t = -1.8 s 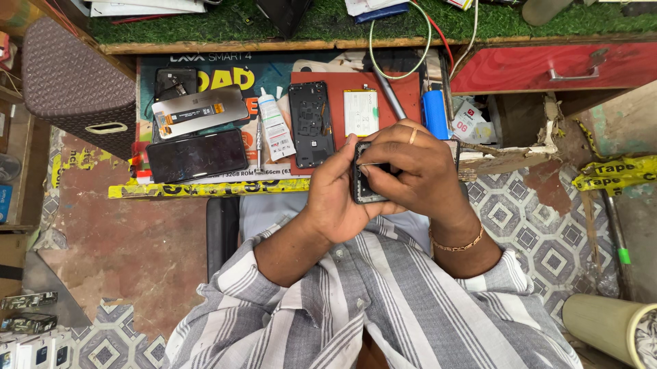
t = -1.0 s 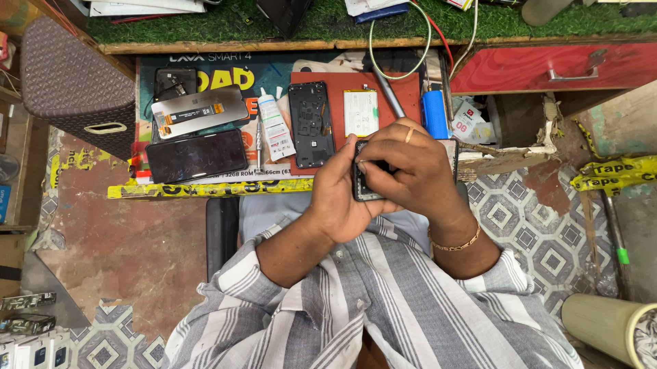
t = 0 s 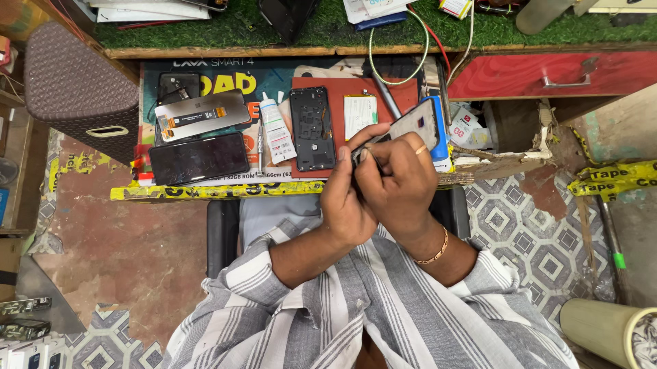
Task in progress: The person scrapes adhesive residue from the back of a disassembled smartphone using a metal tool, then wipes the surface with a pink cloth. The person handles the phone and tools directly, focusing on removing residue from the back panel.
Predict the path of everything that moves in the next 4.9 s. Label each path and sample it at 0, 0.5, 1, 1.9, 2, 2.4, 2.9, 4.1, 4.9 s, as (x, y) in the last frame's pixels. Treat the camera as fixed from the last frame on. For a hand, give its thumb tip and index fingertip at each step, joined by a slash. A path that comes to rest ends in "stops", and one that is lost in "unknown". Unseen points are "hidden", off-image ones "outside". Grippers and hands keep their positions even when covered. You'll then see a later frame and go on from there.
disassembled smartphone frame: (398, 147) (406, 148) (419, 167) (408, 145) (405, 139) (401, 133) (406, 139) (409, 156) (405, 155)
small metal razor blade: (366, 150) (364, 156) (382, 161) (420, 172) (395, 163) (385, 161) (373, 165) (384, 157) (381, 153)
left hand: (339, 146)/(382, 135) (341, 146)/(389, 130) (320, 142)/(391, 130) (331, 147)/(390, 135) (329, 148)/(385, 135) (329, 150)/(384, 127) (333, 153)/(387, 136) (339, 143)/(397, 124) (338, 143)/(394, 123)
right hand: (366, 153)/(374, 151) (366, 165)/(368, 158) (611, 198)/(599, 179) (412, 170)/(428, 165) (383, 167)/(397, 158) (370, 165)/(386, 152) (369, 170)/(377, 163) (369, 159)/(380, 149) (374, 158)/(380, 148)

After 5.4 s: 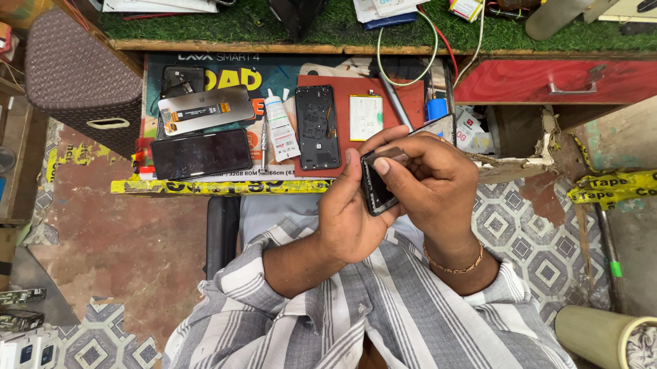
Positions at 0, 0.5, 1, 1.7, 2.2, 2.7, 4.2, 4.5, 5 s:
disassembled smartphone frame: (410, 164) (412, 167) (412, 170) (410, 155) (412, 162) (427, 176) (422, 191) (421, 190) (417, 185)
small metal razor blade: (388, 155) (381, 166) (389, 156) (394, 163) (376, 190) (422, 176) (372, 183) (384, 174) (367, 188)
left hand: (344, 148)/(399, 132) (345, 149)/(402, 132) (351, 153)/(401, 147) (341, 163)/(395, 146) (337, 157)/(392, 146) (336, 144)/(404, 141) (349, 148)/(405, 154) (348, 151)/(401, 152) (345, 142)/(405, 144)
right hand: (381, 162)/(387, 152) (375, 170)/(373, 161) (378, 155)/(382, 147) (383, 164)/(390, 158) (373, 186)/(373, 182) (412, 180)/(426, 154) (378, 186)/(378, 173) (382, 177)/(380, 166) (376, 194)/(375, 182)

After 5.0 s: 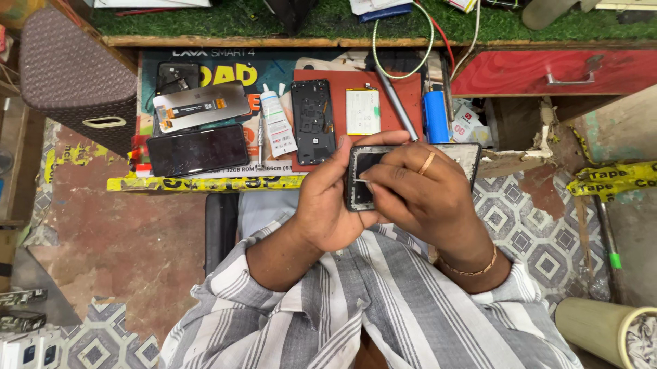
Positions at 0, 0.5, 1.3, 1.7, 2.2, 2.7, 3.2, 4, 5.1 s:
disassembled smartphone frame: (413, 177) (411, 176) (409, 182) (404, 179) (415, 196) (401, 187) (348, 159) (355, 161) (345, 161)
small metal razor blade: (362, 181) (359, 192) (356, 197) (358, 191) (370, 221) (377, 192) (384, 161) (357, 133) (344, 138)
left hand: (340, 135)/(401, 136) (341, 134)/(400, 139) (345, 135)/(397, 146) (342, 138)/(388, 146) (361, 146)/(405, 159) (345, 131)/(406, 143) (257, 114)/(345, 79) (290, 132)/(357, 89) (284, 146)/(346, 101)
right hand: (372, 187)/(371, 174) (367, 200)/(367, 186) (365, 204)/(363, 191) (364, 193)/(363, 183) (379, 229)/(372, 215) (419, 184)/(416, 173) (385, 171)/(388, 164) (353, 139)/(369, 135) (343, 146)/(362, 147)

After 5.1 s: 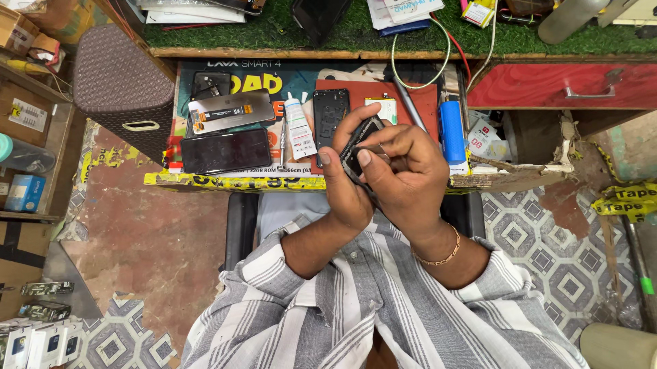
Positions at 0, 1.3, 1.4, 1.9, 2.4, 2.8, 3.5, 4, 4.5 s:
disassembled smartphone frame: (370, 169) (390, 179) (390, 184) (381, 189) (361, 170) (362, 175) (365, 199) (376, 203) (377, 195)
small metal razor blade: (370, 149) (389, 160) (393, 165) (375, 195) hidden hidden (438, 183) (448, 177) (373, 144)
left hand: (316, 153)/(372, 115) (338, 131)/(402, 109) (340, 133)/(407, 114) (335, 116)/(403, 117) (322, 88)/(388, 91) (321, 74)/(401, 87) (336, 79)/(424, 108) (342, 97)/(419, 132) (343, 114)/(419, 120)
right hand: (368, 155)/(385, 157) (376, 151)/(393, 154) (374, 157)/(394, 159) (366, 188)/(389, 189) (367, 262)/(374, 255) (457, 233)/(474, 229) (452, 187)/(462, 176) (481, 172)/(501, 171) (384, 148)/(399, 140)

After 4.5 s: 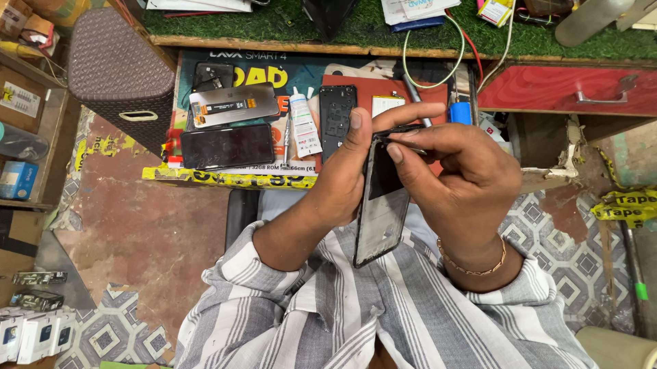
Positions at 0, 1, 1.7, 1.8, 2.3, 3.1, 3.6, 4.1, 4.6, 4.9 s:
disassembled smartphone frame: (386, 195) (366, 174) (347, 136) (334, 125) (361, 184) (375, 179) (368, 133) (372, 125) (366, 124) (361, 124)
small metal razor blade: (407, 147) hidden hidden hidden (420, 139) stops
pink toothbrush: (480, 3) (480, 3) (480, 3) (480, 3) (480, 3) outside hidden hidden hidden hidden
left hand: (353, 108)/(432, 117) (332, 76)/(406, 98) (272, 40)/(373, 39) (246, 50)/(351, 41) (339, 119)/(384, 121) (345, 121)/(399, 117) (311, 72)/(383, 40) (312, 78)/(379, 24) (304, 93)/(368, 38) (304, 83)/(366, 37)
right hand: (395, 146)/(411, 137) (364, 259)/(360, 252) (366, 249)/(369, 247) (394, 223)/(394, 222) (436, 119)/(434, 103) outside (528, 12)/(497, 23) (391, 178)/(385, 130) (385, 173)/(366, 131) (377, 177)/(363, 138)

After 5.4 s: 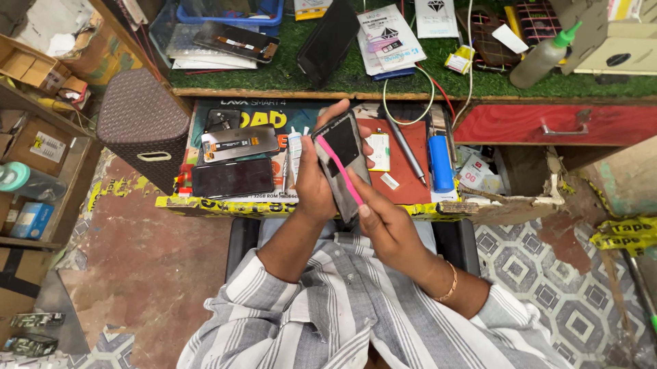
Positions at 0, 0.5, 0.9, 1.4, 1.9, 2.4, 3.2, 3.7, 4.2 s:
disassembled smartphone frame: (344, 165) (291, 133) (287, 132) (296, 143) (346, 176) (349, 182) (359, 189) (351, 188) (349, 192)
pink toothbrush: (345, 176) (361, 207) (382, 210) (378, 184) (383, 146) (376, 155) (382, 166) (412, 141) (401, 160)
left hand: (297, 134)/(343, 103) (219, 117)/(251, 69) (213, 126)/(238, 75) (230, 123)/(265, 81) (299, 133)/(346, 112) (304, 135)/(359, 123) (319, 145)/(376, 134) (304, 141)/(367, 128) (314, 139)/(368, 129)
right hand: (362, 211)/(353, 177) (369, 235)/(356, 205) (376, 232)/(364, 199) (393, 213)/(380, 185) (396, 180)/(388, 152) (390, 187)/(389, 159) (397, 197)/(398, 170) (419, 180)/(425, 149) (409, 185)/(402, 162)

